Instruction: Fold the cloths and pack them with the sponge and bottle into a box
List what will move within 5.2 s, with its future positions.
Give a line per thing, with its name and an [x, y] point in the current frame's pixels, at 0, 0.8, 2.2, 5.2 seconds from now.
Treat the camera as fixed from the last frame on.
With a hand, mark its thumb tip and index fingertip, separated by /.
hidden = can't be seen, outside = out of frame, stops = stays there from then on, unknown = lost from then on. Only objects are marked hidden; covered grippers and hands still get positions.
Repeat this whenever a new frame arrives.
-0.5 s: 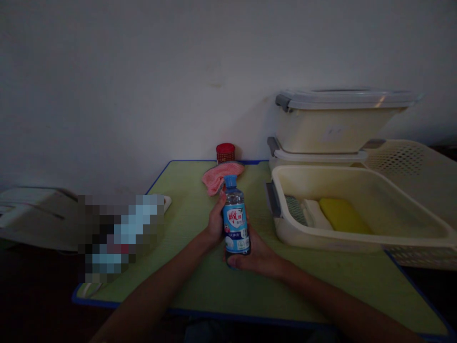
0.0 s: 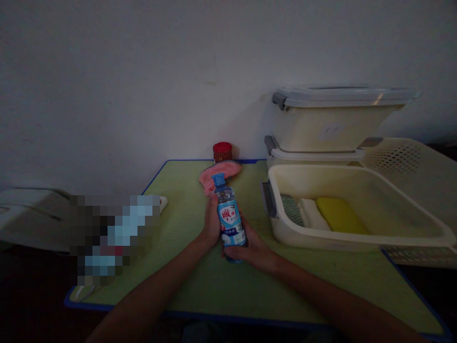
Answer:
clear bottle with blue label and cap: [229, 219] [234, 214] [332, 181] [319, 217]
left hand: [210, 185]/[231, 200] [224, 197]/[225, 193] [305, 205]/[306, 166] [293, 210]/[293, 219]
right hand: [225, 251]/[223, 213] [229, 238]/[230, 217] [426, 170]/[415, 132] [361, 212]/[358, 221]

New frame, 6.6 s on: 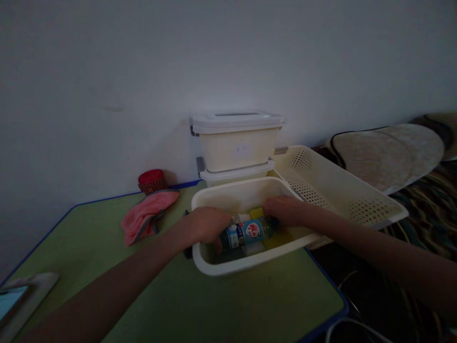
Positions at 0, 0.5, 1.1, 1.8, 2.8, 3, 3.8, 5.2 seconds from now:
white lid with grey handle: [237, 117] [237, 117] [237, 117] [240, 116] [250, 161] [254, 182] [250, 206] [252, 212]
shallow cream box with grey latches: [252, 238] [252, 238] [252, 238] [252, 238] [252, 238] [252, 238] [252, 238] [255, 261]
left hand: [219, 249]/[223, 232] [221, 245]/[228, 224] [200, 125]/[190, 113] [203, 122]/[196, 114] [195, 213]/[166, 175] [201, 238]/[173, 200] [202, 254]/[186, 223] [202, 263]/[191, 234]
right hand: [281, 224]/[272, 219] [281, 217]/[269, 209] [301, 120]/[292, 119] [288, 115]/[283, 111] [329, 179]/[330, 161] [328, 202]/[330, 183] [316, 225]/[318, 206] [316, 230]/[319, 213]

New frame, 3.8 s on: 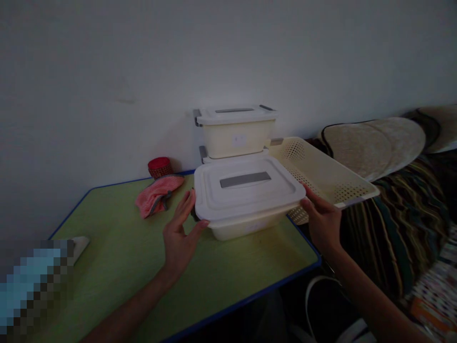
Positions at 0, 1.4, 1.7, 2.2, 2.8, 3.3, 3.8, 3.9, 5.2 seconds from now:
white lid with grey handle: [246, 184] [248, 189] [248, 189] [234, 191] [219, 190] stops
shallow cream box with grey latches: [248, 223] [249, 225] [248, 225] [234, 227] [220, 226] stops
left hand: [208, 216]/[195, 193] [208, 224]/[199, 202] [195, 226]/[200, 203] [165, 215]/[181, 203] [161, 204]/[166, 202] [171, 202]/[158, 189] [172, 203]/[157, 185] [172, 203]/[157, 183] [172, 203]/[148, 178]
right hand: [298, 197]/[302, 183] [299, 201]/[303, 189] [298, 202]/[302, 189] [290, 209]/[289, 196] [279, 196]/[277, 189] [259, 194]/[273, 179] [262, 196]/[271, 180] [262, 196]/[271, 181] [261, 194]/[267, 179]

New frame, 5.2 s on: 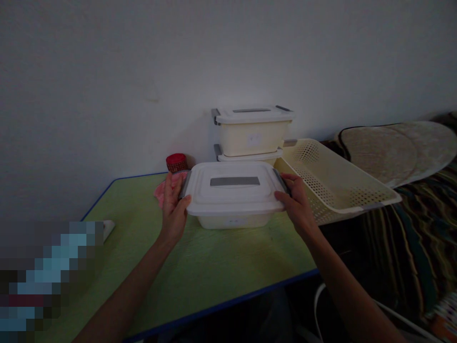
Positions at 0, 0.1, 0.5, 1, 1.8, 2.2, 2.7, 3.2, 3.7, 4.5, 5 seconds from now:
white lid with grey handle: [234, 185] [234, 185] [235, 185] [235, 184] [234, 183] [234, 182] [239, 183] [258, 181] [262, 179] stops
shallow cream box with grey latches: [234, 219] [234, 219] [234, 219] [234, 217] [234, 216] [235, 216] [239, 216] [258, 212] [262, 210] stops
left hand: [191, 195]/[170, 172] [191, 195]/[169, 171] [192, 195]/[167, 170] [194, 194]/[172, 167] [191, 193]/[194, 179] [188, 193]/[194, 180] [194, 193]/[200, 181] [219, 193]/[221, 180] [226, 193]/[227, 181] [233, 166]/[220, 149] [235, 165]/[231, 150]
right hand: [276, 192]/[282, 178] [276, 192]/[282, 177] [275, 191]/[281, 177] [274, 191]/[280, 178] [274, 189]/[277, 178] [275, 189]/[275, 179] [280, 189]/[278, 179] [298, 184]/[292, 177] [301, 181]/[295, 175] [277, 161]/[280, 151] [272, 160]/[273, 150]

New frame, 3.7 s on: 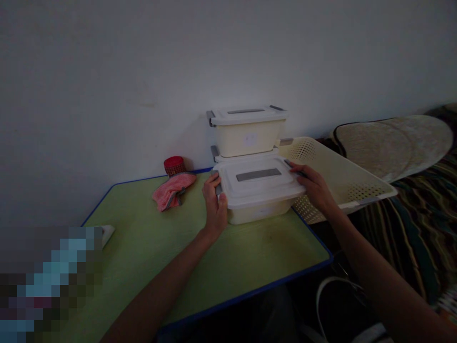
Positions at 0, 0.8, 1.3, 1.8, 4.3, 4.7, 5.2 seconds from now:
deep cream box with latched lid: [248, 132] [248, 132] [248, 132] [249, 133] [255, 134] [267, 149] [273, 160]
left hand: [222, 192]/[224, 180] [230, 166]/[217, 150] [232, 165]/[228, 150] [233, 165]/[226, 150] [234, 168]/[225, 139] [232, 188]/[226, 156] [235, 204]/[227, 166]
right hand: [297, 179]/[291, 172] [273, 160]/[275, 150] [268, 159]/[269, 149] [269, 158]/[269, 148] [280, 159]/[274, 136] [298, 178]/[291, 151] [304, 192]/[300, 160]

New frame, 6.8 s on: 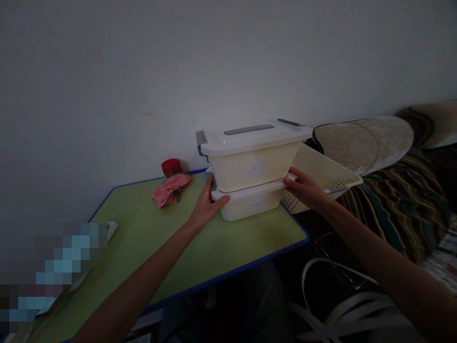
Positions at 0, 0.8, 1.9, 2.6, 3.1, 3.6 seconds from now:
white lid with grey handle: [251, 189] [251, 132] [241, 125] [236, 123] stops
shallow cream box with grey latches: [251, 203] [252, 156] [241, 143] [237, 140] stops
deep cream box with latched lid: [253, 157] [256, 85] [243, 94] [238, 95] stops
left hand: [230, 194]/[216, 173] [224, 134]/[215, 120] [220, 124]/[212, 118] [216, 121]/[209, 118] stops
right hand: [283, 179]/[278, 168] [289, 122]/[290, 121] [268, 113]/[268, 115] [263, 112]/[263, 113] stops

